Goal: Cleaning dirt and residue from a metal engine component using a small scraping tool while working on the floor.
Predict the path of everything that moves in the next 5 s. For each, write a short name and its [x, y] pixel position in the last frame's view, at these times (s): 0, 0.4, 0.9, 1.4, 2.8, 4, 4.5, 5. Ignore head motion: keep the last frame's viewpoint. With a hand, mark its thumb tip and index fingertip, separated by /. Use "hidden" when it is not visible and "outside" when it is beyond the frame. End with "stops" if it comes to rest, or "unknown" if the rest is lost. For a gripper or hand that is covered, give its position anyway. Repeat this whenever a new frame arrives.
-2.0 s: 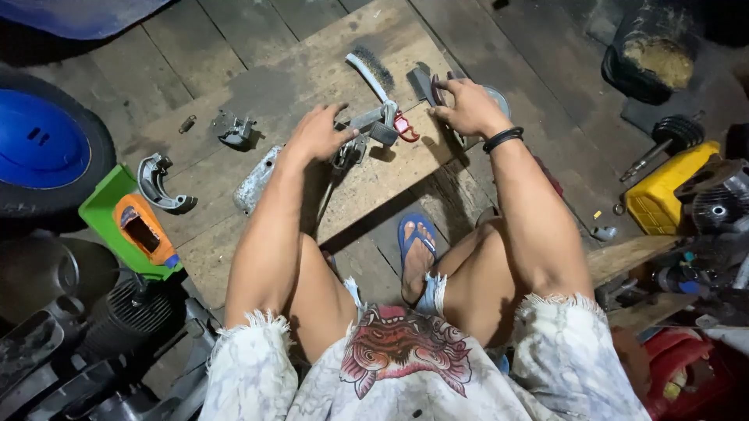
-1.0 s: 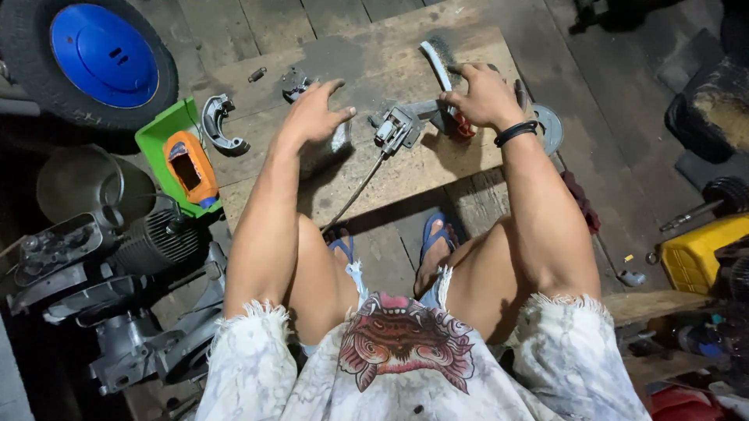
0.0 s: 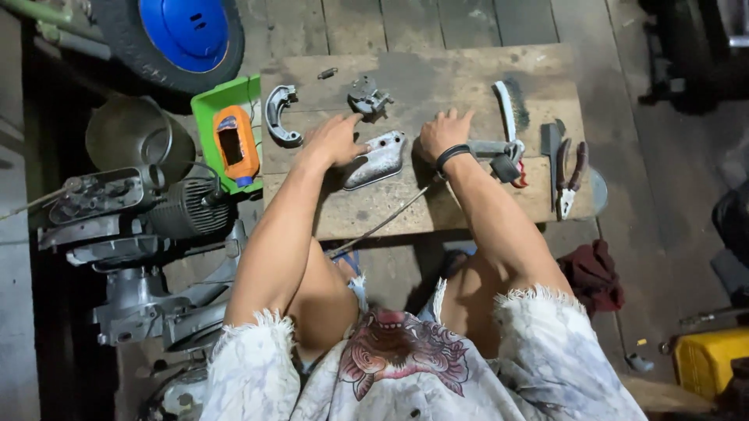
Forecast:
silver metal engine cover: [374, 160] [374, 155] [387, 126] [372, 94] [399, 122] [394, 134] stops
small dark scraping tool: hidden hidden [428, 94] [435, 72] [432, 113] [429, 112] [418, 126] [422, 118]
left hand: [367, 147]/[358, 116] [369, 155]/[360, 125] [379, 156]/[368, 103] [386, 124]/[348, 48] [405, 153]/[381, 64] [398, 163]/[387, 80] stops
right hand: [430, 131]/[434, 133] [426, 118]/[431, 131] [429, 92]/[430, 92] [436, 75]/[434, 73] [431, 119]/[434, 111] [429, 112]/[429, 110] [416, 131]/[418, 127] [423, 120]/[426, 119]

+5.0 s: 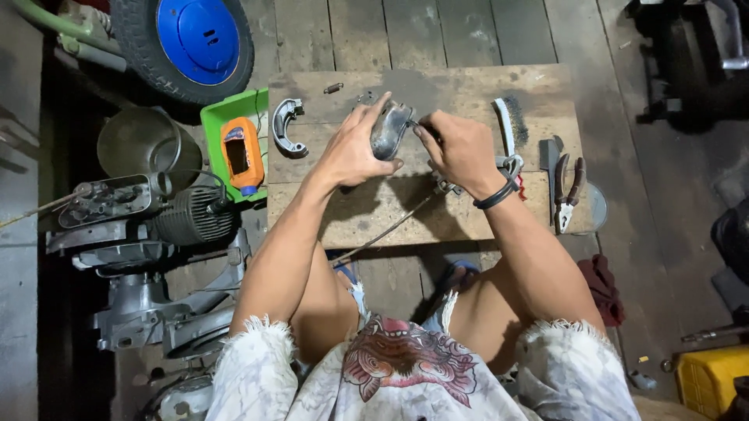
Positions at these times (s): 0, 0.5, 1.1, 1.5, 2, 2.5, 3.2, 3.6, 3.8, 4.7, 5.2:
silver metal engine cover: [390, 129] [393, 130] [396, 130] [397, 135] [399, 137] [395, 131] [398, 130] [403, 129] [405, 131] [412, 133] [390, 124]
small dark scraping tool: [421, 126] [414, 146] [422, 133] [421, 143] [429, 135] [418, 146] [422, 138] [454, 105] [450, 115] [471, 110] [474, 101]
left hand: [399, 168]/[388, 94] [400, 170]/[393, 93] [402, 170]/[396, 92] [398, 174]/[397, 98] [392, 174]/[399, 99] [391, 166]/[395, 93] [395, 165]/[394, 92] [398, 167]/[404, 90] [398, 169]/[408, 94] [398, 166]/[423, 103] [391, 159]/[421, 101]
right hand: [422, 128]/[425, 128] [414, 150]/[416, 145] [426, 136]/[428, 136] [417, 148]/[425, 150] [425, 138]/[431, 137] [417, 154]/[421, 149] [418, 144]/[429, 144] [452, 107]/[454, 105] [447, 118]/[448, 113] [466, 111]/[467, 109] [476, 106]/[468, 107]

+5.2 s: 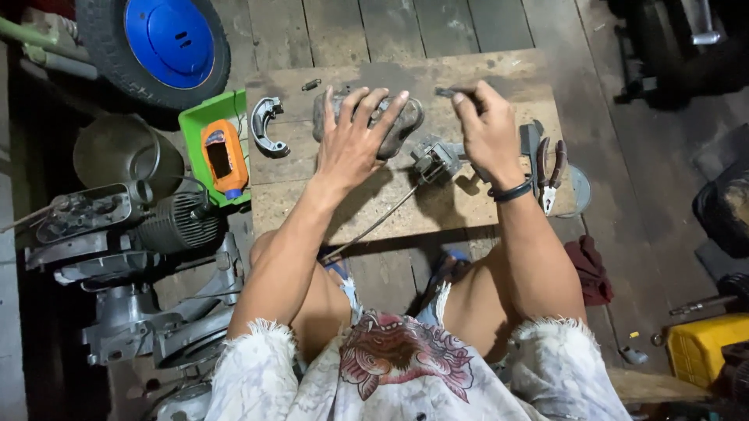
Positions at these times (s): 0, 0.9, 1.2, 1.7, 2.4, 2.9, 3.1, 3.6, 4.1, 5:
silver metal engine cover: [372, 120] [366, 117] [388, 118] [392, 115] [408, 140] [383, 127] [384, 127] [379, 125] [382, 128] [368, 128]
small dark scraping tool: [454, 94] [427, 114] [426, 104] [470, 83] [418, 101] [428, 117] [412, 125] [417, 123] [405, 127] [395, 126]
left hand: [376, 156]/[401, 96] [383, 136]/[399, 92] [397, 149]/[396, 81] [425, 144]/[379, 81] [431, 171]/[408, 112] [405, 135]/[384, 122] [406, 133]/[382, 124] [400, 135]/[377, 126] [401, 143]/[383, 126] [387, 151]/[372, 131]
right hand: [457, 98]/[449, 99] [426, 119]/[428, 112] [423, 103]/[426, 100] [477, 84]/[472, 79] [419, 103]/[419, 102] [417, 118]/[420, 117] [408, 126]/[410, 121] [412, 122]/[414, 123] [409, 123]/[411, 122] [401, 127]/[403, 125]

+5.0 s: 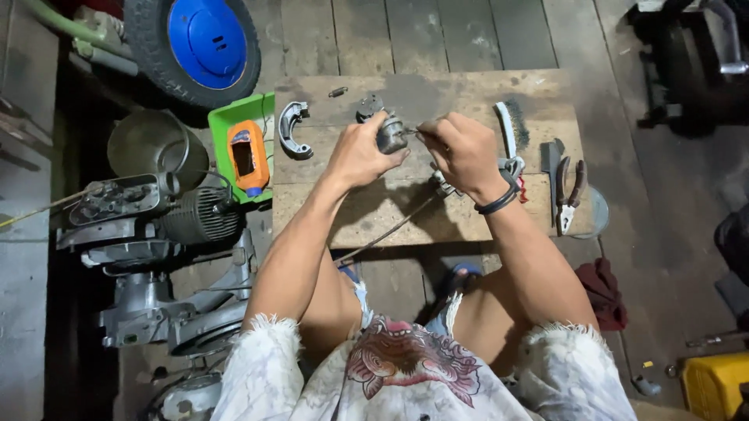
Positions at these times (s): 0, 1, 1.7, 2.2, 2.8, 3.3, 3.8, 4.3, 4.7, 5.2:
small dark scraping tool: [417, 132] [418, 129] [420, 136] [421, 132] [428, 128] [438, 121] [429, 131] [423, 138] [433, 126] [429, 132]
left hand: [406, 157]/[393, 136] [407, 147]/[389, 129] [409, 138]/[384, 132] [410, 132]/[387, 127] [407, 133]/[387, 124] [410, 129]/[387, 123] [408, 136]/[387, 126] [412, 139]/[390, 131] [416, 138]/[393, 135] [421, 153]/[402, 138]

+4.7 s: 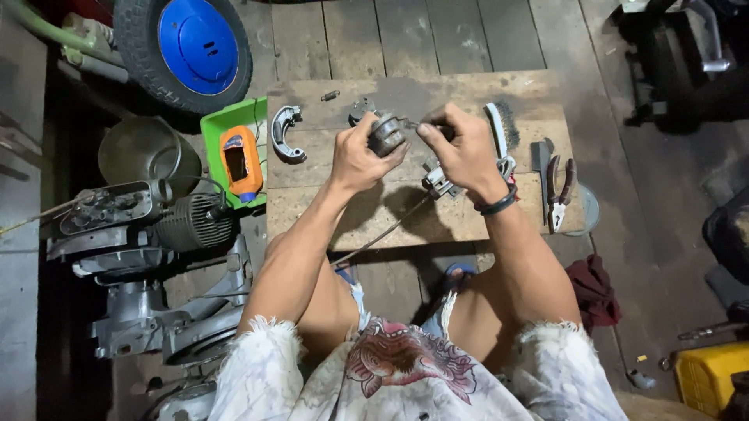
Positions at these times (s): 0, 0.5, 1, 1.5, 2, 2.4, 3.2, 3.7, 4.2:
left hand: [409, 139]/[386, 137] [414, 154]/[395, 139] [413, 147]/[392, 137] [413, 146]/[393, 135] [408, 130]/[387, 135] [404, 132]/[391, 130] [405, 128]/[388, 129] [408, 130]/[389, 126] [407, 136]/[387, 129]
right hand: [418, 127]/[429, 130] [415, 131]/[422, 131] [429, 129]/[433, 126] [421, 130]/[424, 131] [415, 133]/[418, 130] [421, 129]/[418, 127] [424, 126]/[422, 126] [413, 133]/[414, 131] [409, 137]/[412, 133]

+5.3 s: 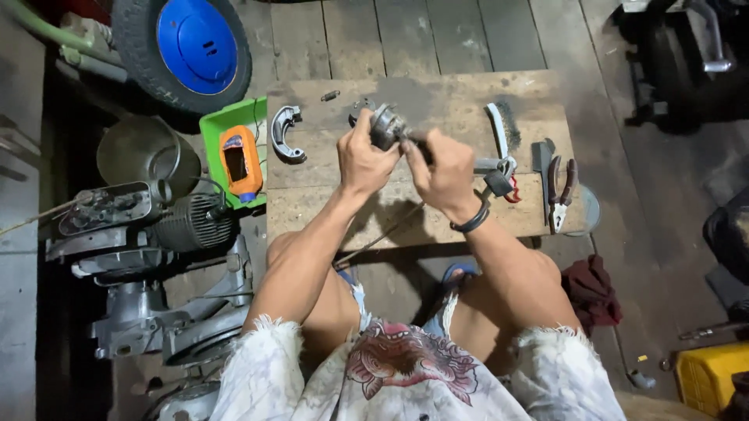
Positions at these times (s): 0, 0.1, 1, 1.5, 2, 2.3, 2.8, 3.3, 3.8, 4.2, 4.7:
silver metal engine cover: [386, 127] [386, 128] [391, 133] [395, 131] [396, 137] [397, 142] [395, 141] [389, 142] [393, 140] [394, 145] [394, 149]
small dark scraping tool: [414, 140] [418, 136] [415, 139] [421, 135] [431, 134] [417, 142] [416, 142] [429, 139] [420, 143] [429, 132] [428, 141]
left hand: [407, 137]/[385, 128] [408, 136]/[388, 128] [407, 139]/[387, 135] [405, 135]/[391, 133] [415, 148]/[395, 138] [415, 155]/[396, 140] [411, 157]/[392, 141] [406, 159]/[390, 138] [414, 150]/[392, 141] [415, 157]/[395, 146] [416, 160]/[394, 148]
right hand: [402, 142]/[414, 147] [412, 135]/[416, 137] [411, 139]/[418, 144] [417, 138]/[417, 145] [427, 135]/[427, 128] [418, 141]/[427, 141] [419, 138]/[426, 141] [432, 138]/[437, 135] [417, 143]/[424, 140] [436, 136]/[439, 136] [432, 144]/[436, 146]

